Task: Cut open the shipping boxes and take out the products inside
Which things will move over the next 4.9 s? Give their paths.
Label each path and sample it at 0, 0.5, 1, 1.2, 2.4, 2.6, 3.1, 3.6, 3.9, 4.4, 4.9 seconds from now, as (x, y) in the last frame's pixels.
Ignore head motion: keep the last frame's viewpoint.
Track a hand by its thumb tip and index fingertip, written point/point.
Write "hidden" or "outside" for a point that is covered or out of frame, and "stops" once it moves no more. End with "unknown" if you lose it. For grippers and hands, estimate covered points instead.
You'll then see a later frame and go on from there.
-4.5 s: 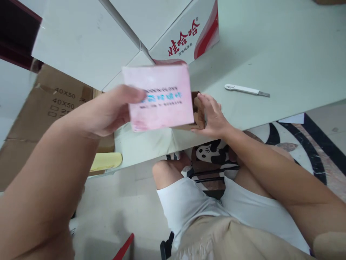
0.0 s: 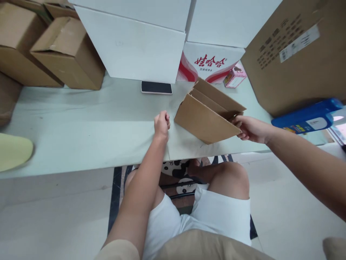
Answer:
open brown cardboard shipping box: (209, 113) (261, 88) (252, 80) (249, 78) (233, 76) stops
narrow brown shipping box with clear tape: (70, 54) (70, 54) (70, 54) (70, 54) (70, 54) (70, 54) (75, 62) (94, 82) (153, 115) (174, 122) (185, 125)
white utility knife: hidden (231, 127) (231, 127) (231, 127) (231, 127) (231, 127) (231, 127) (231, 127) (232, 127) (232, 126) (230, 115)
left hand: (166, 112)/(166, 120) (165, 111)/(165, 119) (167, 112)/(167, 119) (169, 110)/(168, 117) (139, 114)/(140, 124) (129, 115)/(130, 124) (115, 115)/(113, 125) (62, 124)/(74, 129) (105, 102)/(110, 97) (148, 104)/(152, 98) (161, 113)/(164, 109)
right hand: (230, 125)/(236, 125) (287, 111)/(289, 108) unknown

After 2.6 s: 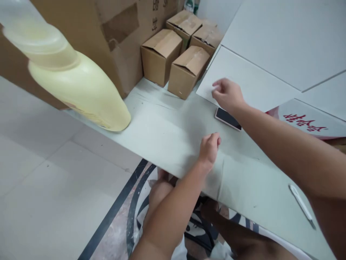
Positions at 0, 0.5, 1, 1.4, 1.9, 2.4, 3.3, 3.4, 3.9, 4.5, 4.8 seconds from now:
narrow brown shipping box with clear tape: (188, 72) (186, 72) (193, 91) (231, 143) (241, 158) (251, 168) (277, 181) (280, 181) (284, 188) (274, 180) (277, 181)
white utility knife: (301, 204) (301, 204) (301, 204) (302, 202) (304, 201) (314, 189) outside outside outside outside outside
left hand: (218, 135)/(217, 144) (208, 129)/(205, 137) (175, 118)/(180, 126) (216, 118)/(213, 113) (245, 136)/(247, 130) (249, 149)/(251, 146) (285, 171)/(272, 154) (287, 169)/(272, 154) (290, 181)/(270, 158) (275, 173)/(265, 153) (273, 174)/(268, 154)
right hand: (213, 95)/(213, 89) (182, 68)/(190, 72) (216, 103)/(217, 107) (284, 175)/(282, 172) (306, 212)/(305, 209) (316, 197)/(314, 203) outside outside outside (332, 200)/outside (344, 213)/outside

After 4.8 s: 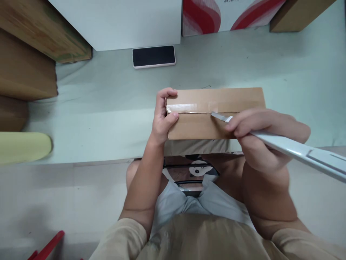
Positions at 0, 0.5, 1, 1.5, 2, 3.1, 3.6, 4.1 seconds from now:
white utility knife: (287, 145) (287, 144) (280, 138) (285, 128) (288, 131) (294, 133) (316, 130) (323, 131)
right hand: (237, 132)/(234, 143) (233, 127)/(225, 135) (235, 124)/(225, 122) (241, 122)/(233, 118) (239, 123)/(231, 118) (228, 122)/(223, 121) (242, 118)/(233, 120) (245, 119)/(238, 118)

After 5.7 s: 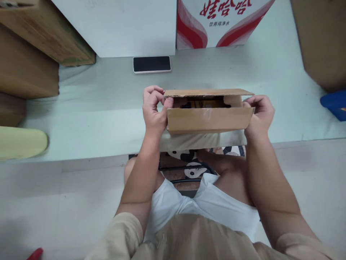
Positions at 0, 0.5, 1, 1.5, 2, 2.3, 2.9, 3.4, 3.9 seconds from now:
narrow brown shipping box with clear tape: (208, 110) (210, 114) (207, 106) (213, 107) (218, 113) (220, 116) (229, 111) (212, 110) (211, 115)
yellow WATER product box: (203, 104) (203, 104) (203, 104) (203, 104) (203, 104) (203, 104) hidden hidden (216, 109)
left hand: (169, 100)/(163, 103) (171, 114)/(179, 110) (160, 113)/(171, 116) (152, 107)/(166, 116) (197, 97)/(198, 104) (239, 110)/(236, 116) (230, 115)/(230, 116) (224, 115)/(223, 118) (215, 109)/(215, 112)
right hand: (234, 104)/(234, 107) (274, 117)/(231, 112) unknown

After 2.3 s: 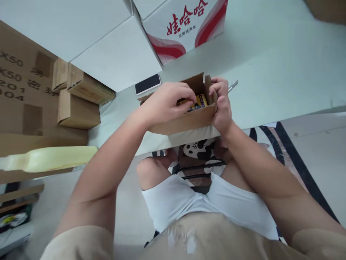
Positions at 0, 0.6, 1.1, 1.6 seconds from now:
yellow WATER product box: (196, 103) hidden hidden (186, 106)
left hand: (189, 103)/(194, 108) (200, 107)/(208, 107) (196, 109)/(203, 110) (177, 107)/(185, 108)
right hand: (221, 100)/(206, 99) (219, 96)/(203, 98) (196, 126)/(195, 96) (192, 127)/(196, 98)

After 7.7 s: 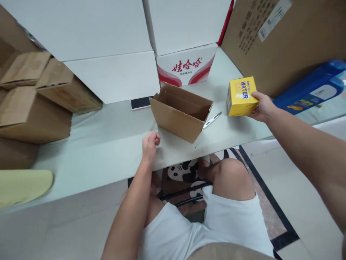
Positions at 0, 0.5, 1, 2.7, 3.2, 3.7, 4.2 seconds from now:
narrow brown shipping box with clear tape: (181, 112) (181, 112) (181, 112) hidden (217, 72) (207, 58) (186, 63)
yellow WATER product box: (242, 97) (223, 82) (219, 76) (202, 70) (202, 70) hidden hidden
left hand: (157, 131)/(158, 141) (153, 125)/(151, 137) (161, 125)/(157, 136) (150, 124)/(149, 136) (156, 123)/(153, 133) (158, 123)/(155, 133) (151, 123)/(150, 136)
right hand: (250, 95)/(246, 96) (231, 80)/(229, 84) (229, 76)/(231, 69) unknown

